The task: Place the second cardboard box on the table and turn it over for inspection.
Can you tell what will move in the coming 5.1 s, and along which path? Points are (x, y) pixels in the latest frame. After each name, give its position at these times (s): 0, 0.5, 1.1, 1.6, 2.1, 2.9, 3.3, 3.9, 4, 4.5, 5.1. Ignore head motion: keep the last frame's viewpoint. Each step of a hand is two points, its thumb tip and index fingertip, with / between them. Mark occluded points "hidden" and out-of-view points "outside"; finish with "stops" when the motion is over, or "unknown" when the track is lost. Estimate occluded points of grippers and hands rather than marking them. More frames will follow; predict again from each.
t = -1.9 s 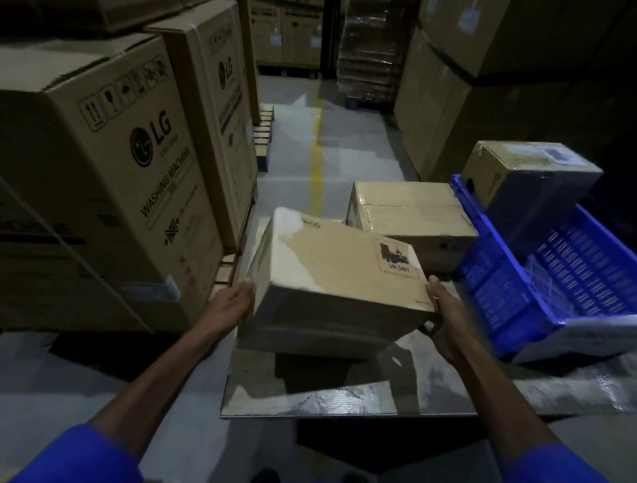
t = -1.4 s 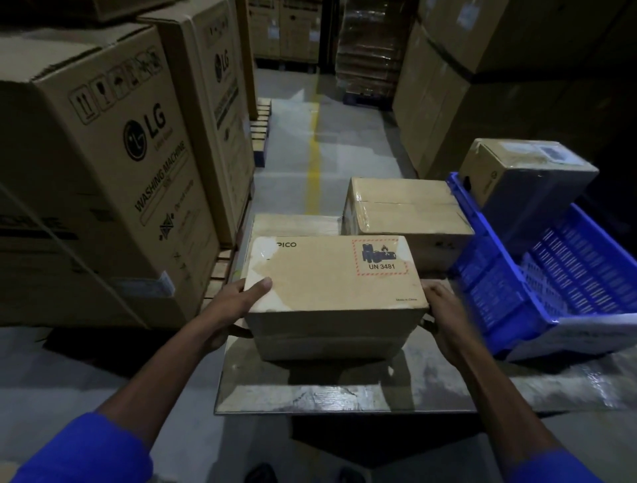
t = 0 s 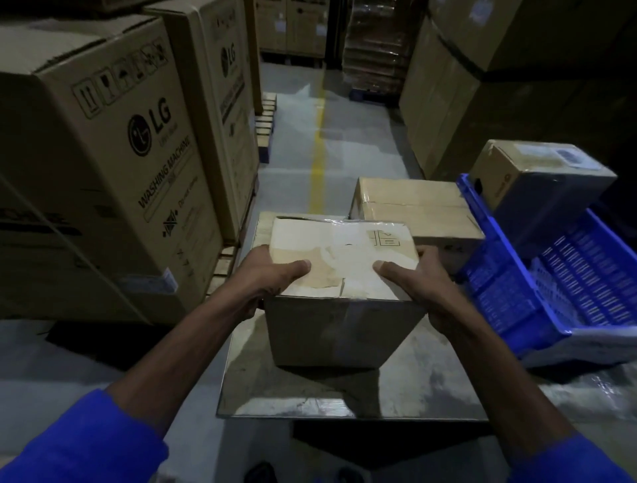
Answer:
cardboard box with white peeled patches: (341, 291) (344, 292) (382, 285) (411, 245) (435, 191) (435, 182) (437, 179) stops
left hand: (309, 261)/(297, 258) (297, 242)/(285, 255) (289, 299)/(294, 319) (334, 232)/(326, 233) (383, 208)/(350, 186) (391, 238)/(372, 207) (379, 230)/(377, 209) (376, 230)/(370, 221) (377, 229)/(369, 223) (382, 226)/(371, 227) (378, 229)/(372, 221)
right hand: (378, 265)/(408, 250) (392, 254)/(401, 252) (464, 266)/(449, 265) (495, 266)/(476, 264) (507, 217)/(482, 218) (472, 240)/(494, 225) (485, 236)/(495, 219) (486, 238)/(492, 216) (482, 237)/(495, 214) (485, 240)/(497, 217) (492, 241)/(497, 216)

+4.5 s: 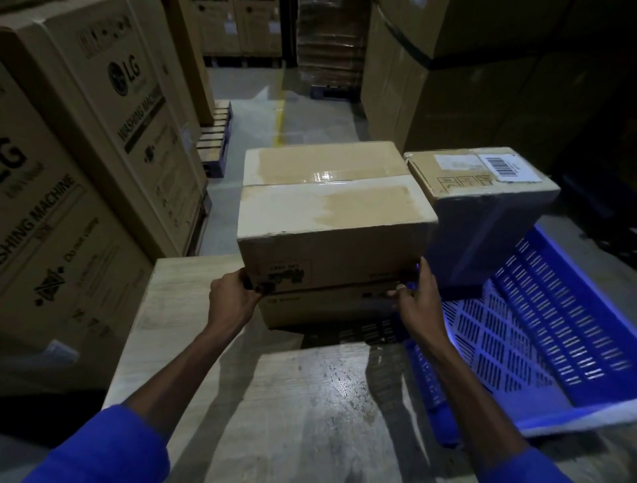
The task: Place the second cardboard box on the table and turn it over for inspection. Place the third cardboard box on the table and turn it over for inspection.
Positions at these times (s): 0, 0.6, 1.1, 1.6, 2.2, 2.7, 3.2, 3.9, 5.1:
cardboard box with white peeled patches: (334, 216) (337, 216) (336, 216) (338, 214) (337, 215) (339, 216) (338, 214) (339, 203) (339, 203)
left hand: (271, 284)/(259, 285) (266, 288)/(260, 277) (263, 296)/(258, 285) (265, 294)/(259, 288) (267, 291)/(258, 286) (271, 292)/(260, 291) (272, 292)/(264, 285) (263, 347)/(245, 319) outside
right hand: (403, 288)/(418, 255) (412, 288)/(417, 253) (405, 293)/(419, 256) (401, 295)/(417, 260) (405, 295)/(418, 266) (401, 294)/(420, 263) (397, 296)/(422, 263) (352, 333)/(358, 315) outside

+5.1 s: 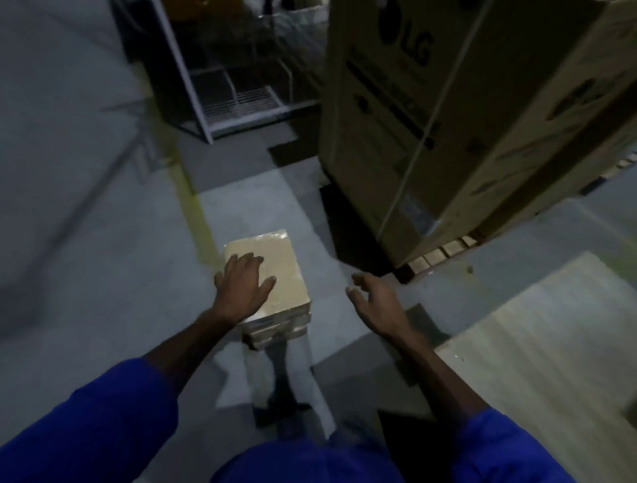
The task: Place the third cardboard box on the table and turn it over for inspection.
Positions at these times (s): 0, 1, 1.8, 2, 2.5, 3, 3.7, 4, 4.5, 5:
PICO cardboard box with a puncture hole: (267, 279) (266, 268) (268, 232) (282, 214) (477, 279) outside outside (624, 415) (592, 399) (617, 424)
left hand: (272, 277)/(259, 259) (250, 281)/(238, 286) (244, 254)/(227, 242) (255, 233)/(238, 214) (417, 266)/(401, 226) (604, 414)/(583, 364) (556, 376)/(513, 314) (541, 344)/(500, 300) (553, 314)/(534, 271) (594, 345)/(550, 323)
right hand: (350, 287)/(353, 277) (292, 272)/(302, 265) (299, 241)/(309, 230) (321, 225)/(340, 214) (532, 318)/(551, 297) outside outside (636, 465)/outside outside outside

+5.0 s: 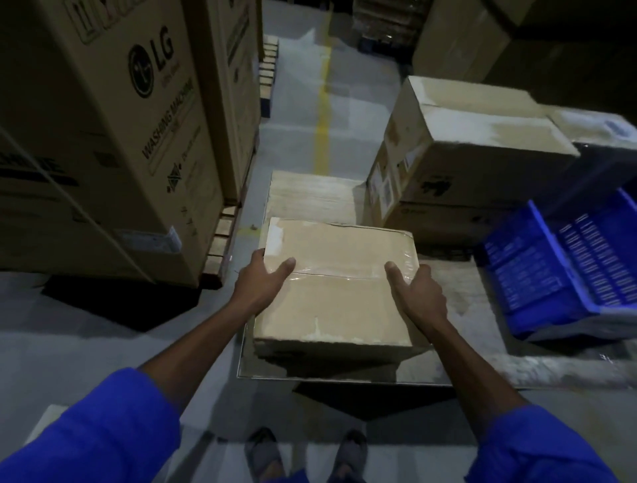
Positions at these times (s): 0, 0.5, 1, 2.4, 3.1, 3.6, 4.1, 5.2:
PICO cardboard box with a puncture hole: (339, 290) (341, 290) (358, 253) (357, 291) (347, 290) (350, 287) (346, 264) (356, 276)
left hand: (294, 255)/(276, 256) (296, 261)/(281, 253) (256, 201)/(269, 212) (287, 262)/(277, 251) (276, 292)/(269, 273) (304, 280)/(274, 252) (253, 217)/(262, 233) (297, 225)/(268, 225)
right hand: (389, 260)/(412, 269) (391, 261)/(411, 266) (473, 232)/(440, 243) (477, 271)/(425, 276) (416, 299)/(416, 288) (410, 286)/(411, 278) (408, 293)/(415, 263) (443, 272)/(418, 260)

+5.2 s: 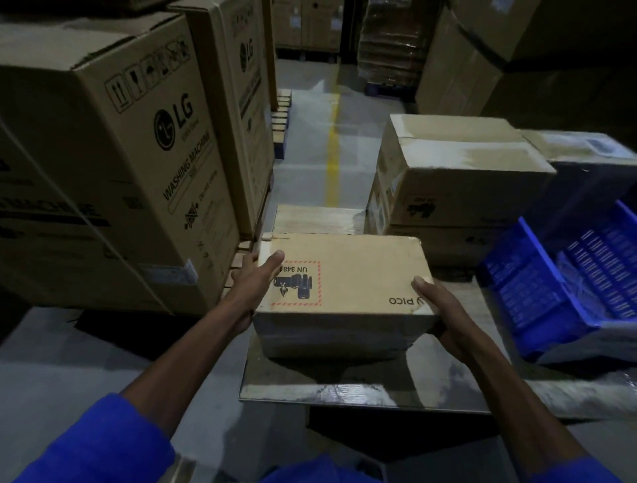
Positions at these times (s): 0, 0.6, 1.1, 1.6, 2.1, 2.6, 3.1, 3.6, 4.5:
PICO cardboard box with a puncture hole: (342, 294) (343, 295) (317, 281) (363, 275) (359, 268) (351, 264) (323, 250) (359, 279) (360, 269)
left hand: (284, 248)/(265, 251) (284, 272)/(254, 265) (241, 260)/(231, 264) (288, 272)/(293, 282) (281, 245)/(301, 255) (297, 246)/(294, 244) (235, 254)/(233, 230) (303, 263)/(298, 268) (276, 242)/(308, 262)
right hand: (417, 285)/(404, 278) (440, 270)/(407, 282) (391, 284)/(377, 293) (450, 252)/(420, 255) (428, 273)/(430, 246) (415, 267)/(398, 275) (406, 267)/(400, 271) (447, 264)/(438, 260) (415, 266)/(434, 245)

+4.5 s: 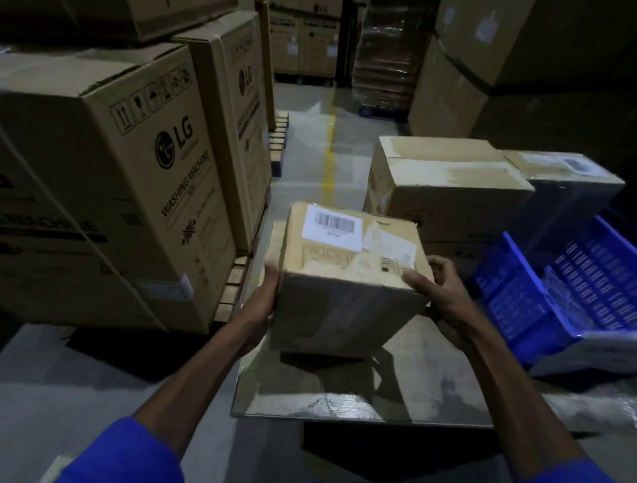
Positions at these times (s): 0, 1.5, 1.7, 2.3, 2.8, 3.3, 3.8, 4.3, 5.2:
PICO cardboard box with a puncture hole: (348, 281) (329, 303) (328, 303) (333, 314) (333, 314) (332, 302) (334, 301) (335, 310) (333, 306)
left hand: (268, 256)/(300, 275) (245, 274)/(260, 290) (263, 288)/(269, 291) (292, 297)/(279, 304) (289, 301)/(278, 302) (285, 287)/(274, 285) (240, 260)/(269, 275) (293, 286)/(264, 271) (300, 285)/(273, 271)
right hand: (400, 277)/(419, 258) (390, 282)/(390, 276) (385, 297)/(389, 275) (370, 303)/(376, 296) (367, 301)/(380, 295) (382, 281)/(388, 285) (431, 269)/(405, 280) (368, 284)/(389, 269) (364, 289)/(394, 265)

